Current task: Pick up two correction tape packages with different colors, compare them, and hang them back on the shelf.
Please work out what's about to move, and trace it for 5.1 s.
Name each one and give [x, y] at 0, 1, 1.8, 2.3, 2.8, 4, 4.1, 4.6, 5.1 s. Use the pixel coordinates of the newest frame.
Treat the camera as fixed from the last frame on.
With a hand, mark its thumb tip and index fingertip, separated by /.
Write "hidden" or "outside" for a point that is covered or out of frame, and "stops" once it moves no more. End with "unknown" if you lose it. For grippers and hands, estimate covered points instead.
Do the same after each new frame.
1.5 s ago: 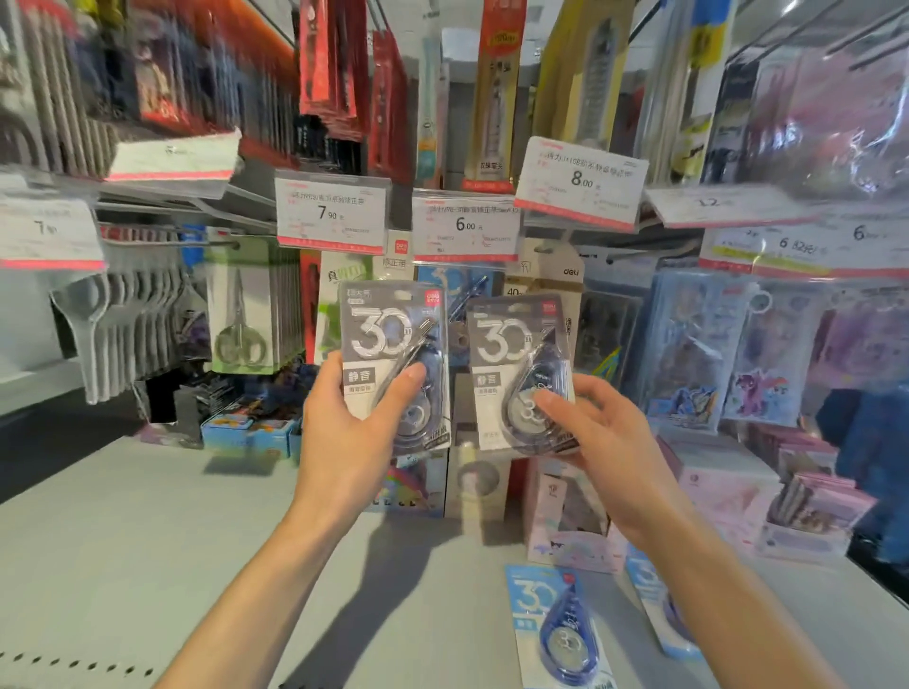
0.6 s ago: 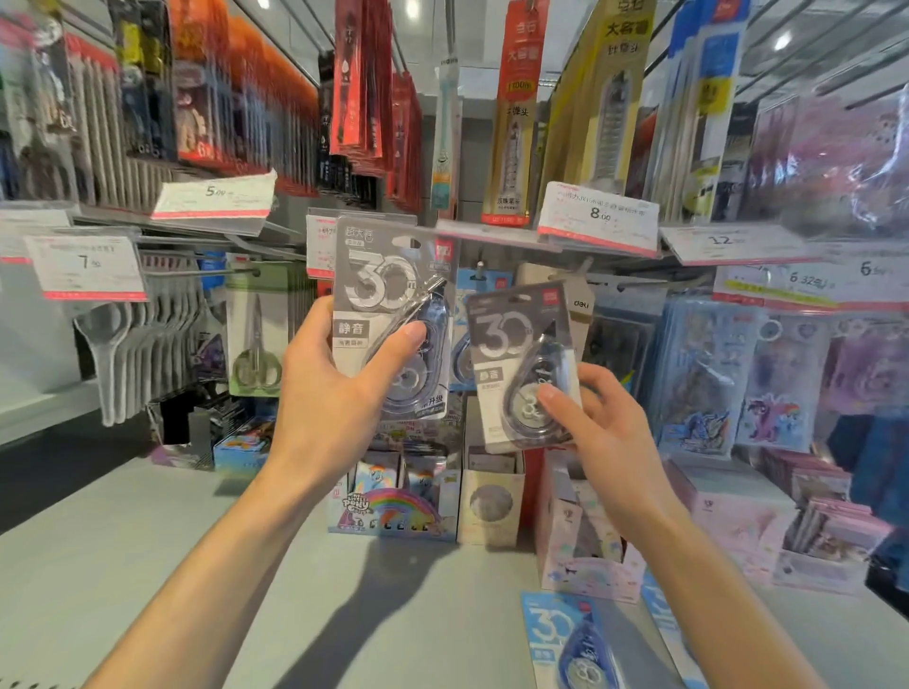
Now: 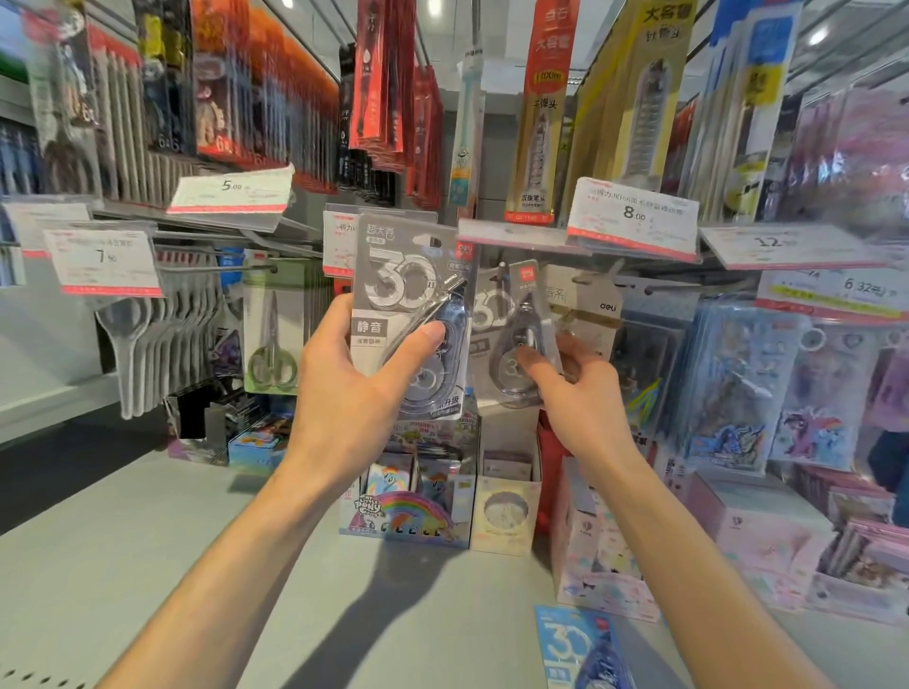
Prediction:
gray correction tape package with dark dispenser: [508, 335] hidden [489, 335] hidden hidden hidden hidden hidden hidden
gray correction tape package with bluish dispenser: [409, 317] [500, 382] [551, 383] [515, 337] [505, 342] [489, 334] stops
blue correction tape package: [587, 659] [587, 659] [587, 659] [587, 659] [587, 659] [587, 659] [587, 659] outside [611, 655]
left hand: [433, 322]/[409, 293] [509, 381]/[503, 367] [474, 276]/[483, 267] [459, 232]/[465, 259] [476, 268]/[475, 285] [551, 511]/[557, 506] [574, 561]/[573, 552] outside/[607, 687] outside/[615, 623]
right hand: [521, 343]/[536, 332] [518, 409]/[527, 400] [567, 406]/[577, 389] [530, 343]/[549, 322] [512, 348]/[524, 346] [693, 520]/[683, 525] [689, 570]/[682, 576] [653, 669]/[647, 659] [624, 635]/[615, 625]

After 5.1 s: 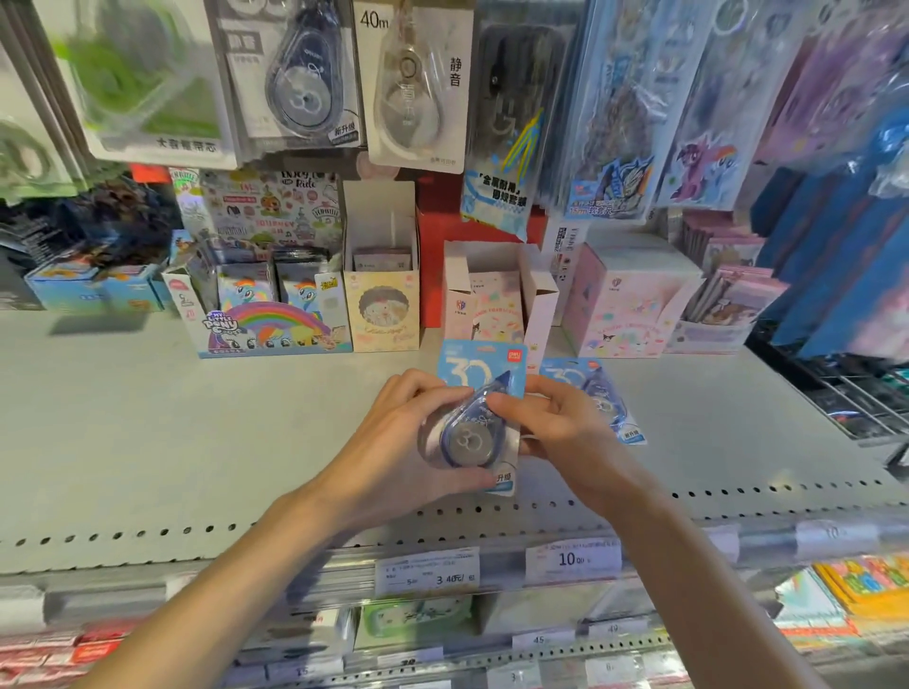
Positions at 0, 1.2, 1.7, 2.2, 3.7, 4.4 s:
blue correction tape package: [479, 416] [506, 340] [517, 341] [410, 296] outside outside
blue correction tape package: [596, 399] [619, 382] [617, 344] [503, 304] outside outside
left hand: [497, 482]/[481, 389] [525, 355]/[504, 316] [558, 347]/[537, 319] [456, 304]/[428, 271] outside outside
right hand: [491, 398]/[485, 391] [591, 388]/[610, 372] [578, 380]/[608, 322] [505, 326]/[513, 305] [342, 94]/[341, 33] [321, 43]/[360, 21]

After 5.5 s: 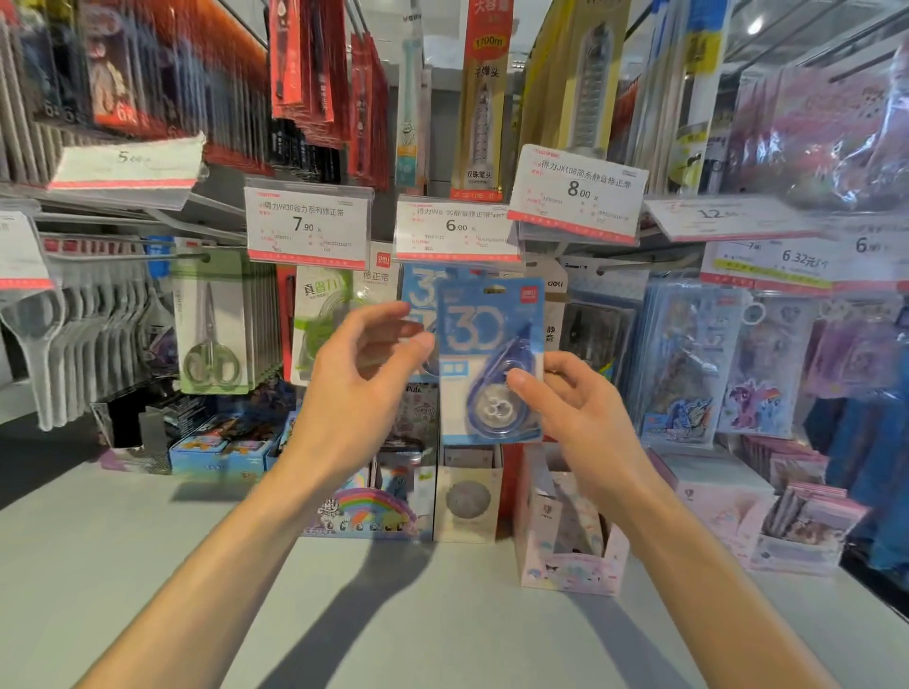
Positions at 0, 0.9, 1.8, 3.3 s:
blue correction tape package: [490, 361] [472, 324] [447, 325] [467, 327]
left hand: [425, 336]/[417, 309] [393, 201]/[401, 231] [409, 263]/[409, 282] [342, 322]/[302, 276]
right hand: [513, 375]/[513, 367] [491, 320]/[498, 292] [462, 328]/[481, 360] [450, 363]/[477, 329]

